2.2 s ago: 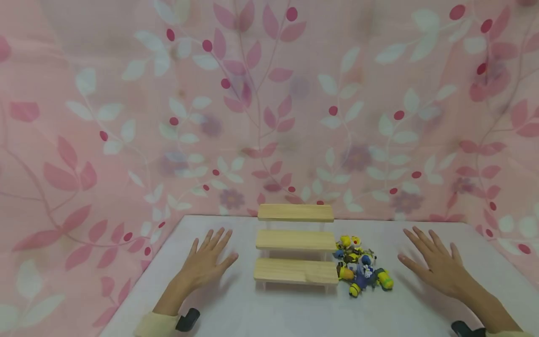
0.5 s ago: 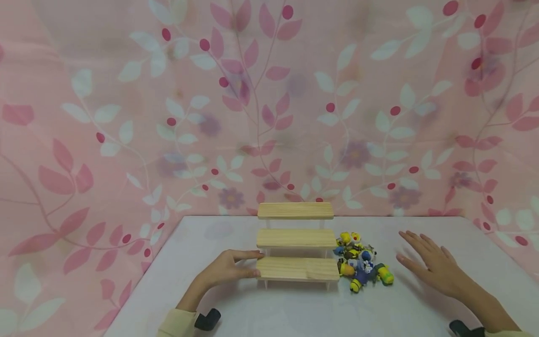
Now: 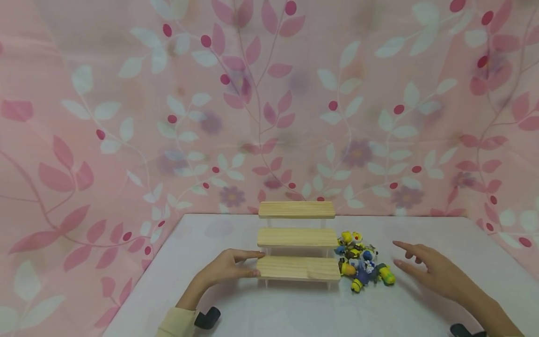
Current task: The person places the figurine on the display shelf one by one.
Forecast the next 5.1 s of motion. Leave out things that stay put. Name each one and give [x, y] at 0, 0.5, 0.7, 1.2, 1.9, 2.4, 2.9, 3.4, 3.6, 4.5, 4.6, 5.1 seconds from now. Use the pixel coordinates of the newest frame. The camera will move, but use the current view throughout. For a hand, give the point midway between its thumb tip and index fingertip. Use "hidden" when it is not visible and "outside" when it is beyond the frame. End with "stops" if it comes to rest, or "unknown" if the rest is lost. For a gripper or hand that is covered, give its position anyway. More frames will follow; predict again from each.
yellow and green minion figurine: [386, 274] [386, 274] [385, 275] [385, 274] [385, 272] [384, 270] [387, 267] [379, 263] [367, 260] [313, 257] [308, 256] [289, 258]
right hand: [394, 256] [387, 277] [386, 281] [387, 284] [389, 282] [390, 278] [392, 274] [382, 269] [370, 265] [317, 259] [312, 259] [291, 261]

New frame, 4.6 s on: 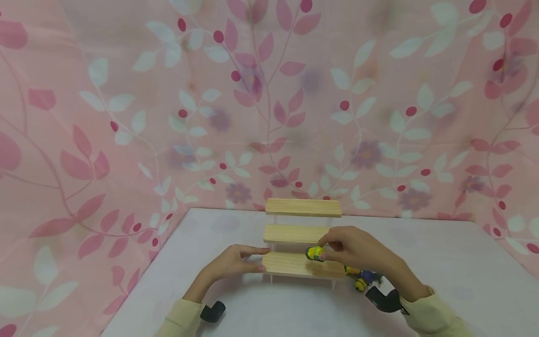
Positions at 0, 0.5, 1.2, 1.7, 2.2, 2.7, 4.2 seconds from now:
yellow and green minion figurine: [314, 254] [295, 255] [283, 259] stops
right hand: [319, 256] [297, 258] [284, 260] [277, 258] [275, 258] [274, 258] [312, 256]

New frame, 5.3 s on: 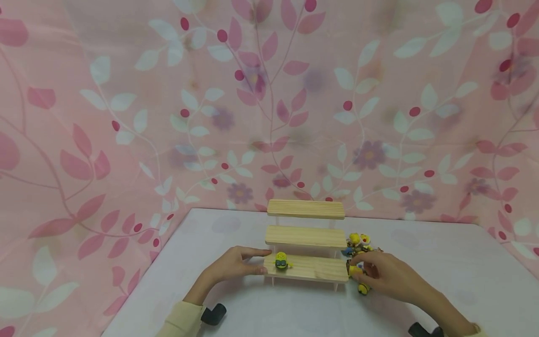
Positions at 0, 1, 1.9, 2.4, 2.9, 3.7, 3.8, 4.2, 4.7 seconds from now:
blue-caped minion figurine: [364, 287] [366, 285] [369, 283] [371, 281] [368, 273] [338, 262] [334, 261] [321, 261] [310, 262]
right hand: [350, 274] [361, 294] [364, 291] [367, 288] [366, 278] [339, 265] [335, 263] [321, 261] [310, 263]

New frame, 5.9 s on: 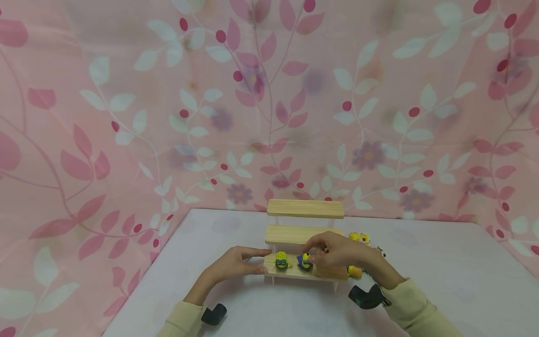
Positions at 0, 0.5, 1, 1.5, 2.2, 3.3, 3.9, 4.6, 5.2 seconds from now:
right hand: [304, 258] [312, 260] [328, 266] [344, 269] [352, 274] [354, 278] [354, 278] [359, 274] [361, 271]

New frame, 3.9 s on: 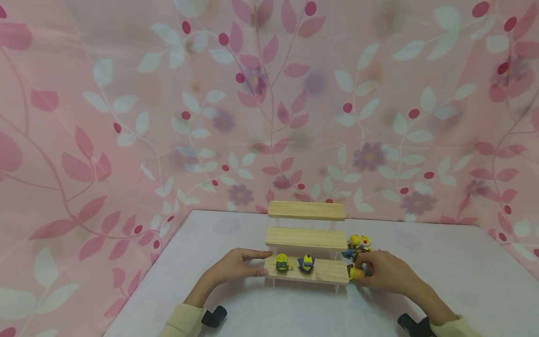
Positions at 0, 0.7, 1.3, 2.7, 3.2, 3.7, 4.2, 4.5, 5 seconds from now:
orange and yellow minion figurine: [356, 272] [359, 270] [361, 269] [338, 268] stops
right hand: [355, 280] [361, 276] [362, 273] [340, 268] [335, 267] [334, 267] [336, 264] [345, 261] [357, 268]

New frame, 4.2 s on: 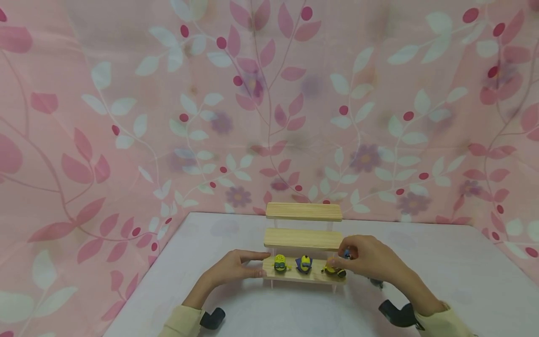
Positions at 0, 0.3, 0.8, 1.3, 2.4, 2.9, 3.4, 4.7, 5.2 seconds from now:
dark blue and white figurine: [377, 280] [377, 280] [377, 280] [377, 280] [376, 275] [376, 274] [379, 271] [360, 244] [334, 235]
right hand: [334, 264] [342, 261] [354, 267] [364, 272] [378, 283] [377, 284] [379, 279] [358, 251] [333, 240]

